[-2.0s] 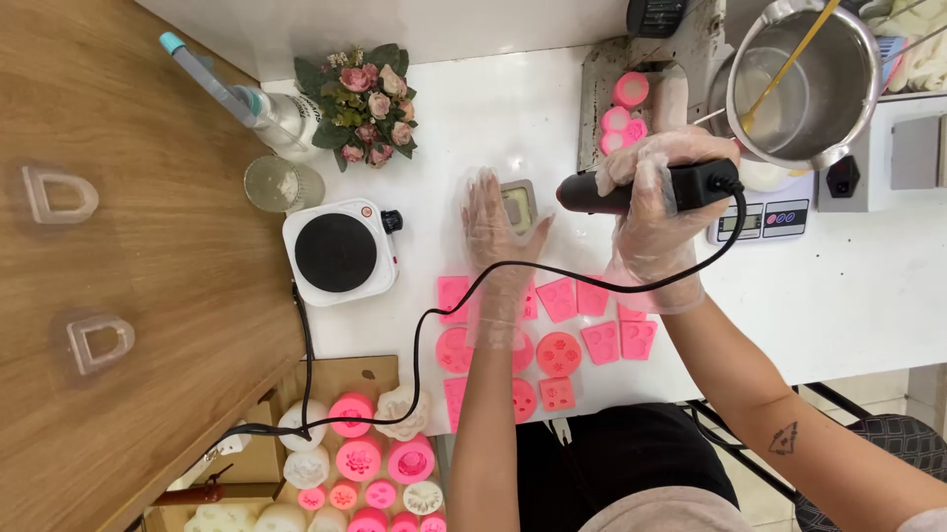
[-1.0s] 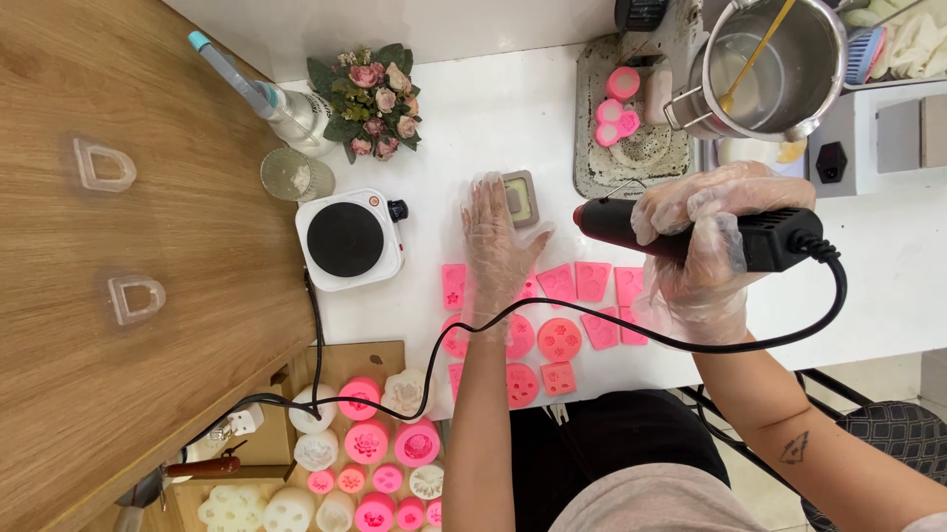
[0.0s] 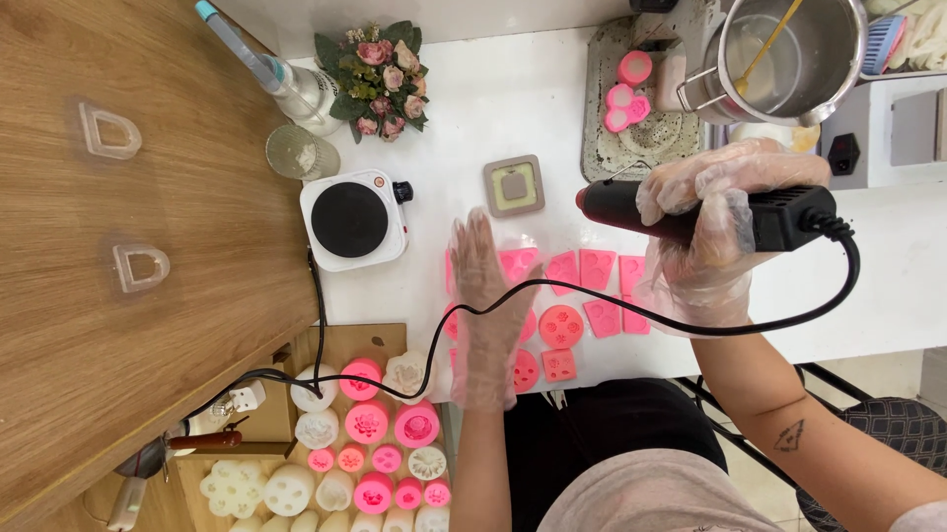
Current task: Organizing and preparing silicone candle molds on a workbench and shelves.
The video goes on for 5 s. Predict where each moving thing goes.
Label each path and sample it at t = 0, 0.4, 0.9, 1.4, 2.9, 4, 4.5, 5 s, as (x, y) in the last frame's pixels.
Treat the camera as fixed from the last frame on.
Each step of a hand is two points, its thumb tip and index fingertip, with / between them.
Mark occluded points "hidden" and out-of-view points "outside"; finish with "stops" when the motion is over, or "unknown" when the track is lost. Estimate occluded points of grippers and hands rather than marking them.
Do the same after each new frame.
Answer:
black heat gun with red nozzle: (695, 213) (702, 208) (691, 196) (687, 203) (663, 169) (631, 156) (659, 154) (665, 151)
left hand: (547, 262)/(482, 212) (565, 398)/(541, 368) unknown
right hand: (714, 192)/(733, 182) (719, 182)/(735, 175) (709, 148)/(736, 157) (699, 153)/(720, 159) (660, 102)/(682, 109) (610, 99)/(635, 95) (643, 92)/(666, 92) (653, 92)/(673, 93)

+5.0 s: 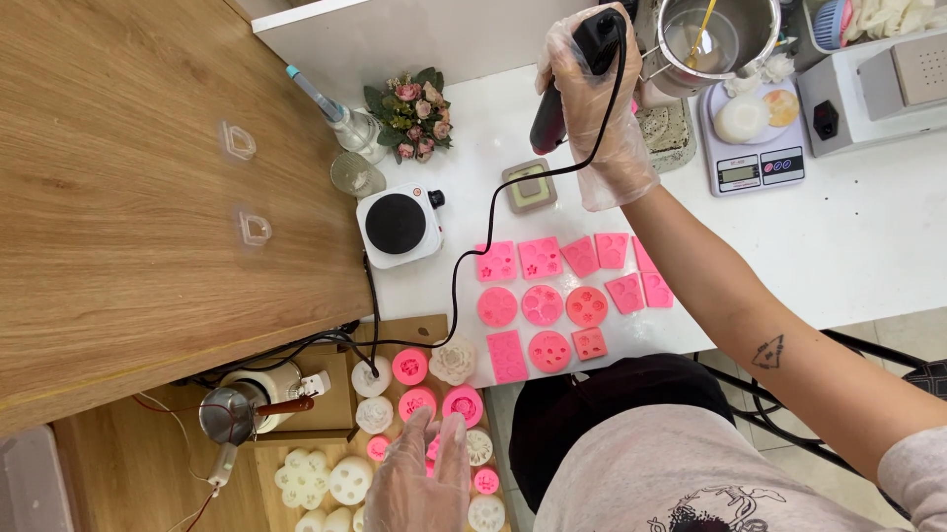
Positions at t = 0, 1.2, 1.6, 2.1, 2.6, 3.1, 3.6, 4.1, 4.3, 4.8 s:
black heat gun with red nozzle: (571, 83) (568, 92) (570, 91) (570, 95) (575, 96) (577, 106) (569, 97) (566, 102) (567, 98) (576, 102)
left hand: (463, 431)/(426, 407) (466, 441)/(427, 415) (469, 439)/(431, 414) (470, 439)/(432, 415) (483, 421)/(445, 402) (555, 312)/(505, 284) (533, 295)/(484, 277) (525, 293)/(478, 273) stops
right hand: (551, 41)/(566, 40) (548, 53)/(563, 51) (550, 51)/(565, 49) (550, 54)/(566, 56) (554, 57)/(568, 57) (560, 67)/(577, 63) (558, 59)/(584, 47) (572, 67)/(591, 68) (575, 63)/(589, 65) (577, 66)/(596, 61)

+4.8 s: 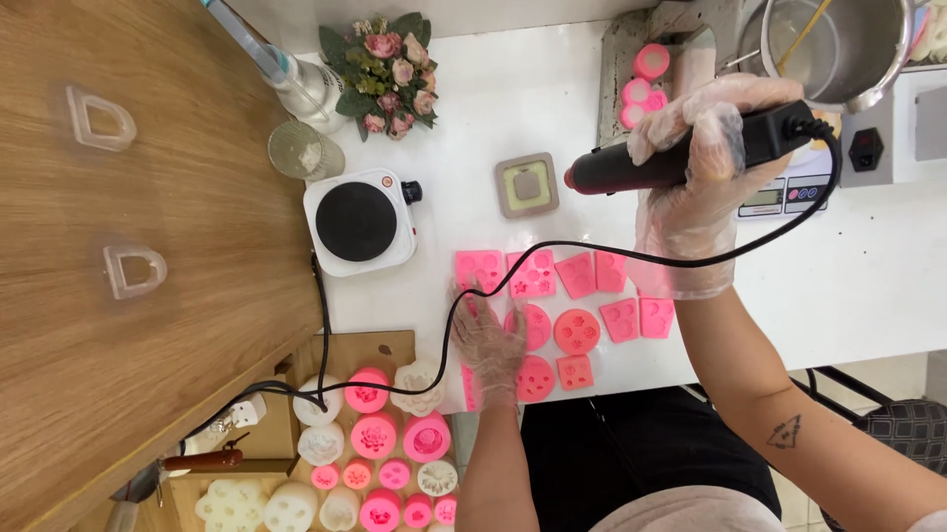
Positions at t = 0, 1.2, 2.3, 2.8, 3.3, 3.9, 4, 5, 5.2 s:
black heat gun with red nozzle: (682, 154) (646, 126) (631, 121) (622, 122) (614, 123) (625, 141) (624, 141) (616, 134) (626, 131)
right hand: (704, 108)/(725, 100) (657, 79)/(683, 78) (635, 68)/(660, 73) (626, 73)/(647, 81) (612, 78)/(639, 75) (627, 98)/(647, 105) (626, 97)/(645, 107) (617, 90)/(635, 95) (629, 85)/(646, 92)

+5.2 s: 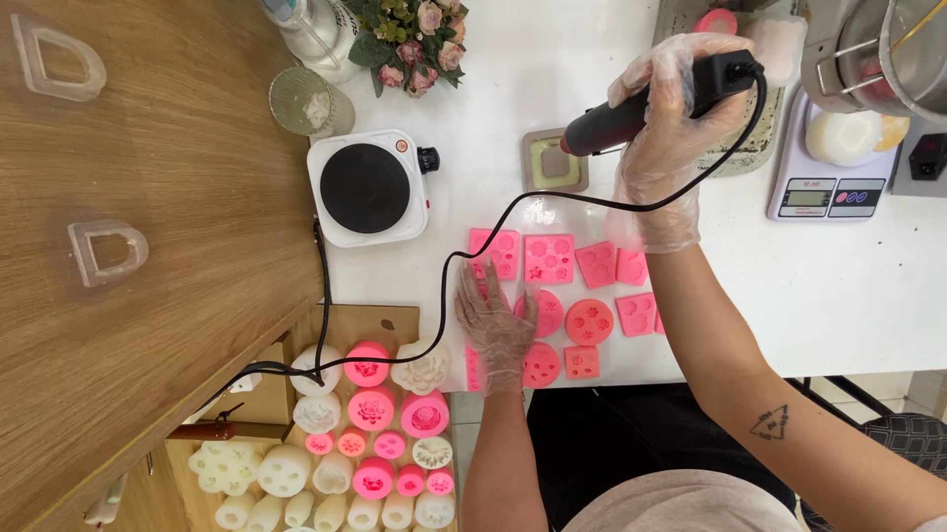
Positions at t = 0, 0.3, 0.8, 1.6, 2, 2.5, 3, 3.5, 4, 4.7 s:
black heat gun with red nozzle: (654, 106) (652, 100) (655, 98) (653, 98) (689, 92) (689, 98) (676, 103) (671, 122) stops
right hand: (663, 54)/(681, 63) (664, 48)/(680, 54) (667, 45)/(692, 47) (666, 49)/(688, 47) (711, 40)/(727, 44) (702, 47)/(718, 47) (678, 53)/(700, 57) (672, 76)/(690, 87) (675, 76)/(690, 85) (673, 71)/(693, 73)

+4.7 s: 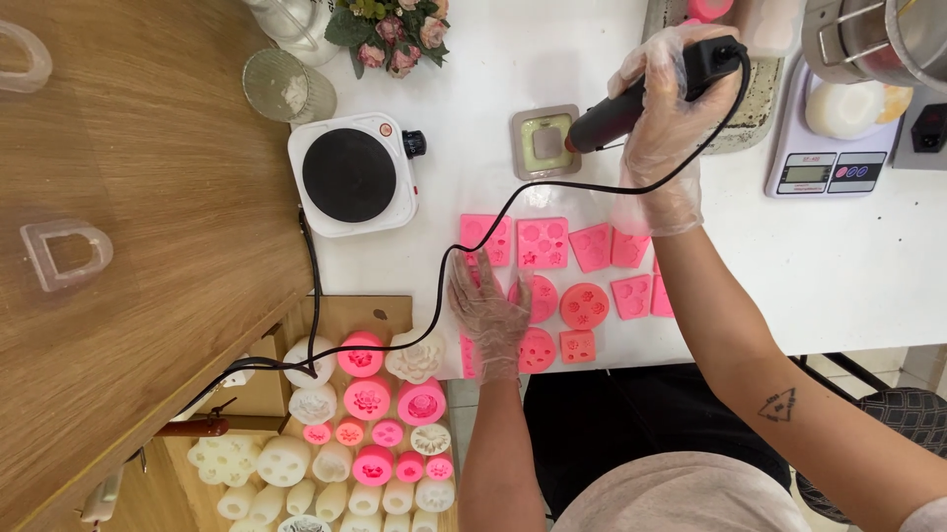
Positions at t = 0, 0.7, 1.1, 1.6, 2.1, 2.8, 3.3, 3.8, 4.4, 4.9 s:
black heat gun with red nozzle: (651, 99) (649, 68) (621, 69) (609, 88) (610, 102) (630, 118) (667, 117) (634, 79) (662, 105) (728, 164)
right hand: (656, 45)/(676, 48) (661, 10)/(682, 8) (624, 16)/(641, 18) (603, 37)/(622, 40) (605, 53)/(621, 57) (637, 70)/(645, 79) (679, 71)/(695, 75) (648, 26)/(668, 28) (681, 57)/(683, 68) (735, 132)/(771, 129)

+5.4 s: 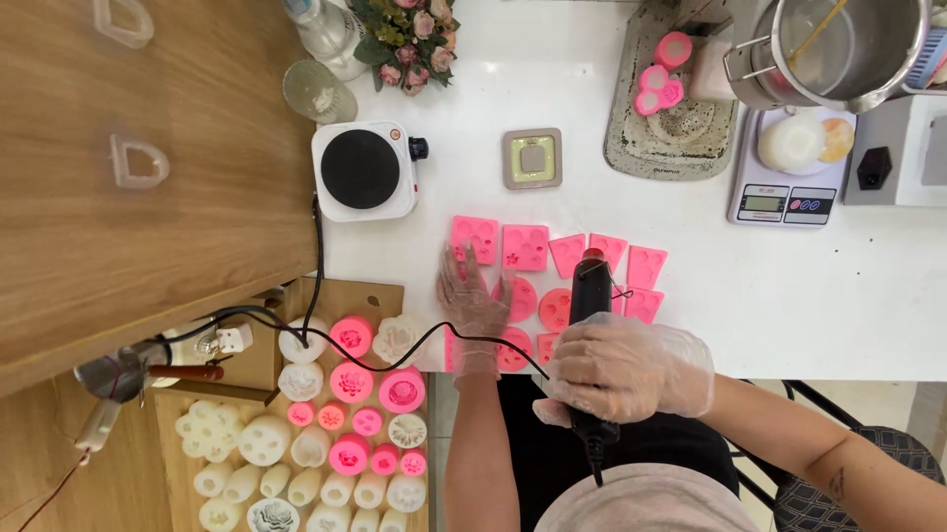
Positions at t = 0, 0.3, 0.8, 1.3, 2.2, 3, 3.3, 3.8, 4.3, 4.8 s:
black heat gun with red nozzle: (590, 343) (600, 388) (575, 501) (358, 469) outside outside outside (234, 434) (259, 388) (223, 419)
left hand: (509, 271)/(466, 242) (513, 280)/(476, 249) (541, 522)/(470, 463) outside/(362, 509) outside outside outside (223, 433)/(225, 403) (249, 374)/(227, 391) (230, 405)/(208, 414)
right hand: (540, 399)/(551, 386) (538, 451)/(558, 458) (601, 481)/(630, 471) (410, 428)/(401, 437) outside/(281, 485) outside (296, 527)/(295, 497) (357, 502)/(358, 478) (416, 473)/(420, 449) (472, 461)/(470, 435)

